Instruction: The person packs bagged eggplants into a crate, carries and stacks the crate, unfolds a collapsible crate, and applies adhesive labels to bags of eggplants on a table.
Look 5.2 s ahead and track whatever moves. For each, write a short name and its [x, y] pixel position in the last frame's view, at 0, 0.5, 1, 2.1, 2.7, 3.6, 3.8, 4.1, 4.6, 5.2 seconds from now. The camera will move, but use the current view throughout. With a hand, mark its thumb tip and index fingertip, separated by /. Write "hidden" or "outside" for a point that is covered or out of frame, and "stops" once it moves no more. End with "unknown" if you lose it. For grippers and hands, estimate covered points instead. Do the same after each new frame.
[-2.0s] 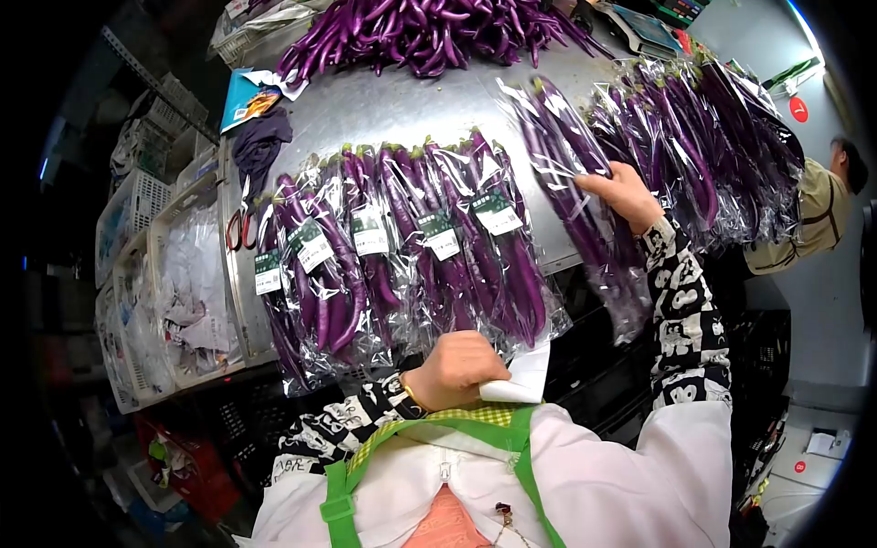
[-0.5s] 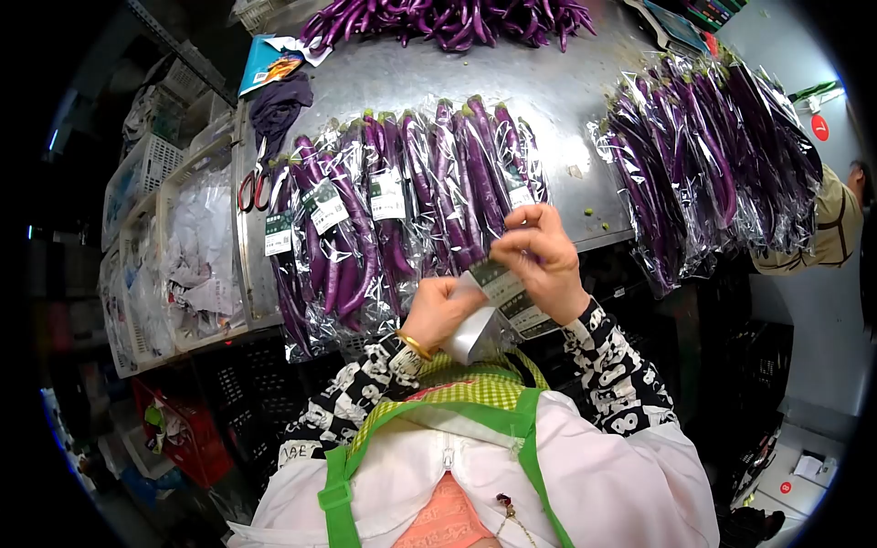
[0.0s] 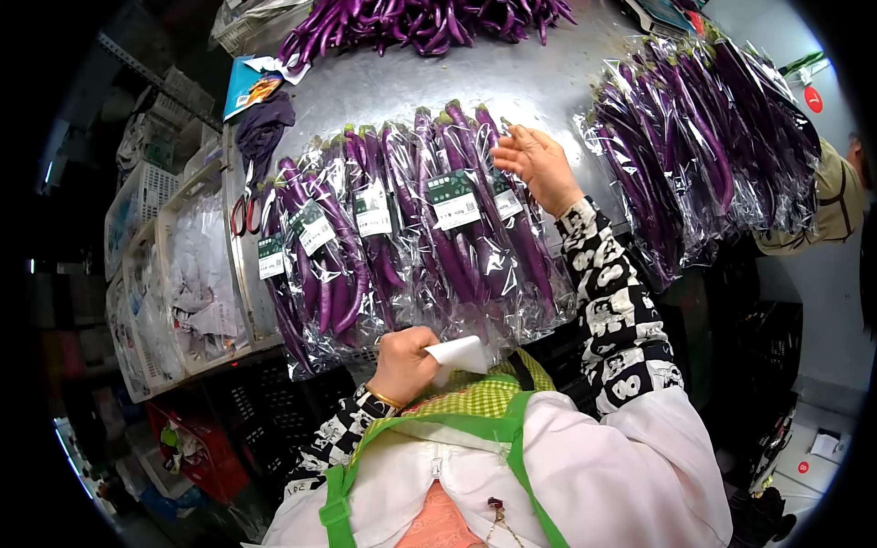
strip of adhesive labels: [458, 356] [571, 315] [657, 272] [612, 235] [601, 223] [595, 214] stops
bag of eggplants: [462, 212] [462, 212] [462, 212] [462, 212] [462, 212] [462, 207] [472, 215] [438, 236] [298, 331] [284, 461]
bag of eggplants: [518, 219] [518, 219] [518, 219] [518, 219] [518, 219] [501, 205] [496, 201] [464, 219] [302, 279] [282, 440]
bag of eggplants: hidden hidden hidden hidden hidden hidden hidden [516, 181] [500, 203] [400, 271]
left hand: [445, 352]/[438, 351] [568, 312]/[574, 297] [636, 250]/[634, 241] [596, 237]/[597, 232] [599, 190]/[577, 176] [467, 185]/[449, 190] [450, 199]/[466, 195] [405, 243]/[429, 225] [319, 337]/[315, 304] [288, 481]/[287, 469]
right hand: [508, 133]/[500, 132] [584, 339]/[568, 313] [674, 280]/[682, 276] [673, 259]/[679, 239] [618, 263]/[651, 248] [492, 198]/[508, 190] [488, 192]/[499, 189] [459, 211]/[455, 211] [503, 223]/[512, 220] [388, 289]/[409, 268]

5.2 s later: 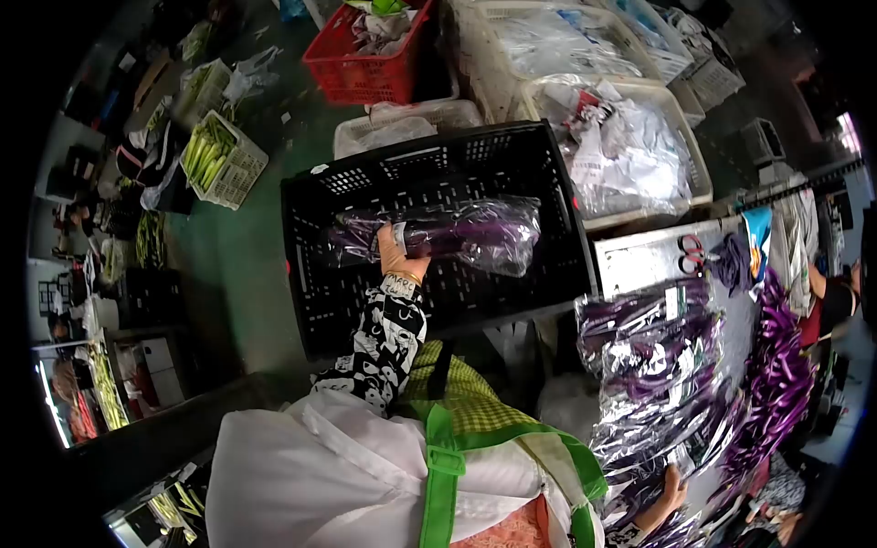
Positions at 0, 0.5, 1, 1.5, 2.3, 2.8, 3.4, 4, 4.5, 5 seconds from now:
bag of eggplants: [436, 236] [410, 267] [410, 294] [436, 282] hidden hidden hidden hidden hidden hidden
bag of eggplants: [445, 219] [409, 203] stops
bag of eggplants: [671, 459] [563, 280] [410, 253] [440, 246] [440, 246] [440, 246] [440, 246] [440, 246] hidden hidden
bag of eggplants: hidden hidden hidden hidden [670, 442] [700, 427] [708, 449] [671, 345] [461, 246] [415, 239]
bag of eggplants: hidden hidden hidden hidden hidden [675, 443] [698, 460] [678, 360] [470, 230] [414, 223]
bag of eggplants: [679, 367] [679, 367] [679, 367] [679, 367] [679, 367] [679, 367] [679, 367] [670, 361] [662, 356] [692, 334]
left hand: [386, 216]/[401, 216] [402, 257]/[411, 257] [435, 300]/[434, 306] [431, 263]/[436, 224] [621, 360]/[633, 350] [697, 387]/[696, 384] [685, 417]/[695, 408] [656, 361]/[663, 338] [412, 216]/[430, 216] [387, 239]/[401, 243]
right hand: [677, 468]/[674, 467] [572, 334]/[584, 309] [431, 245]/[437, 216] [454, 339]/[464, 313] [659, 440]/[658, 439] [679, 442]/[671, 456] [696, 456]/[693, 447] [688, 355]/[678, 342] [682, 342]/[674, 344] [690, 352]/[700, 338]

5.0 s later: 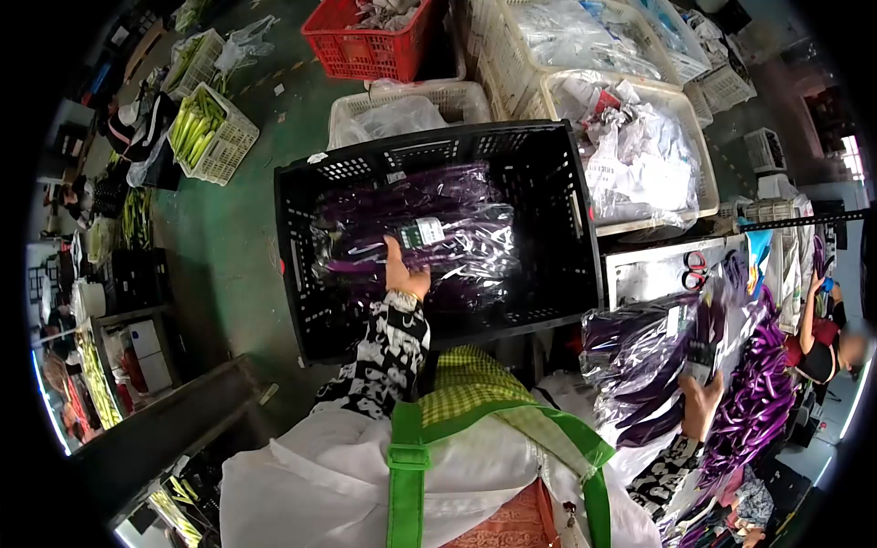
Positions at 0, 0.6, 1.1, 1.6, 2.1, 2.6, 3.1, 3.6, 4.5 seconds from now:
bag of eggplants: [418, 240] [422, 287] [424, 280] [481, 284] hidden hidden hidden [463, 313] hidden
bag of eggplants: [418, 222] [391, 211] [414, 195] [428, 193] hidden hidden hidden [447, 223] hidden
bag of eggplants: [692, 363] [428, 240] [419, 238] [426, 236] [426, 236] [426, 236] [426, 236] [426, 236] hidden
bag of eggplants: [644, 326] [644, 326] [644, 326] [644, 326] [644, 326] [645, 322] [659, 352] [671, 381] [403, 290]
bag of eggplants: hidden hidden hidden [639, 355] [639, 355] [639, 355] [664, 374] [688, 399] [402, 246]
bag of eggplants: [650, 399] [650, 399] [650, 399] [650, 399] [650, 399] [649, 397] [646, 412] [671, 435] [387, 197]
left hand: [386, 236]/[401, 239] [422, 294]/[421, 302] [410, 198]/[417, 172] [397, 203]/[412, 189] [574, 236]/[584, 223] [660, 326]/[658, 316] [685, 353]/[680, 354] [677, 396]/[686, 374] [374, 281]/[393, 287]
right hand: [688, 378]/[698, 365] [443, 246]/[433, 209] [434, 282]/[429, 240] [444, 320]/[457, 279] [657, 350]/[678, 369] [666, 396]/[661, 409] [660, 410]/[661, 406] [686, 424]/[686, 402] [379, 201]/[378, 170]

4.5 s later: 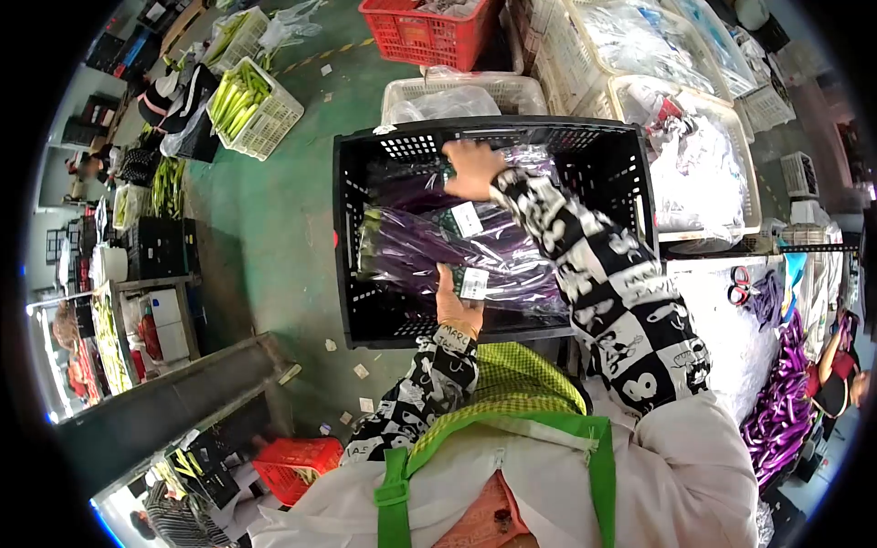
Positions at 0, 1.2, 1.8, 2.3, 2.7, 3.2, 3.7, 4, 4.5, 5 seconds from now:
strip of adhesive labels: [614, 520] [614, 520] [614, 520] [614, 520] [616, 524] [612, 519] [609, 533] [623, 546] outside [630, 541]
bag of eggplants: [466, 277] [530, 244] hidden hidden hidden hidden hidden hidden hidden hidden
bag of eggplants: [469, 230] [543, 218] hidden hidden hidden hidden hidden hidden hidden hidden
left hand: [438, 264]/[453, 273] [503, 293]/[517, 257] [655, 405]/[656, 402] [624, 523]/[639, 530] [616, 521]/[626, 524] [621, 513]/[626, 514] [620, 516]/[640, 526] [627, 545]/outside outside outside
right hand: [453, 181]/[453, 149] [586, 441]/[594, 435] [538, 526]/[536, 536] [571, 516]/[568, 521] [570, 527]/[570, 528] [603, 521]/[592, 525] [613, 533]/[608, 530] outside outside outside

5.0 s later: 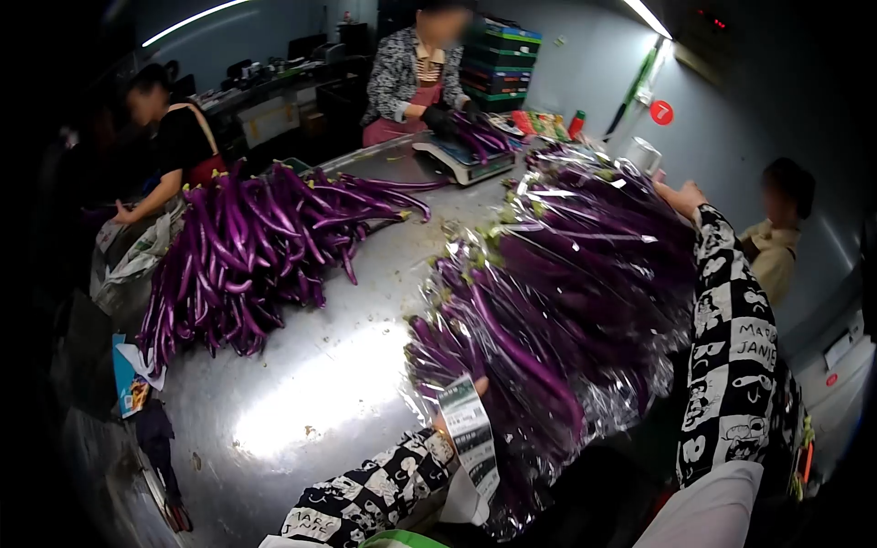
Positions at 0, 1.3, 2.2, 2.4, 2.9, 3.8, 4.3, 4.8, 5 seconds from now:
strip of adhesive labels: [470, 438] [430, 475] [333, 528] [328, 530] outside outside outside outside outside
pile of bagged eggplants: [562, 308] [504, 360] [377, 463] [389, 465] [379, 471] stops
bag of eggplants: hidden hidden [343, 526] [338, 528] [254, 529] outside stops
bag of eggplants: hidden hidden hidden hidden [270, 499] outside stops
left hand: [490, 389]/[491, 389] [461, 459]/[465, 455] [352, 516]/[357, 508] [349, 521]/[353, 512] [258, 534]/[258, 536] outside outside outside outside
right hand: [653, 186]/[688, 186] [556, 215]/[582, 234] [371, 434]/[411, 365] [356, 509]/[321, 450] [358, 500]/[317, 455] outside outside outside [242, 520]/[242, 512]

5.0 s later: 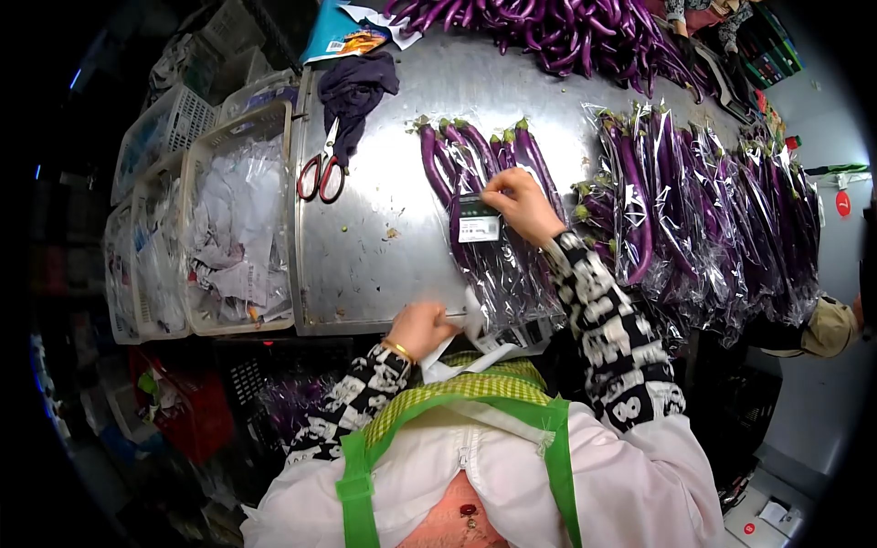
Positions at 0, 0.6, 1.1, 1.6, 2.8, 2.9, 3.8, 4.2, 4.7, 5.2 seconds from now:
strip of adhesive labels: [463, 340] [503, 333] [525, 368] [520, 307] [551, 390] [536, 368] [522, 325] [487, 340] [426, 315] [522, 314]
bag of eggplants: [532, 171] [532, 171] [527, 196] [482, 218] [482, 218] [482, 218] [482, 218] [459, 221] [457, 186] [453, 193]
left hand: [459, 329]/[442, 328] [504, 352]/[485, 347] [517, 372]/[504, 364] [529, 293]/[523, 290] [558, 391]/[546, 382] [543, 362]/[535, 356] [511, 308]/[507, 304] [471, 348]/[462, 345] [407, 315]/[409, 311] [513, 306]/[509, 302]
right hand: [486, 197]/[488, 189] [445, 218]/[472, 172] [505, 236]/[514, 217] [561, 253]/[548, 242] [468, 307]/[450, 283] [476, 308]/[461, 287] [524, 275]/[525, 266] [454, 218]/[482, 188] [444, 223]/[473, 179] [660, 247]/[680, 238]

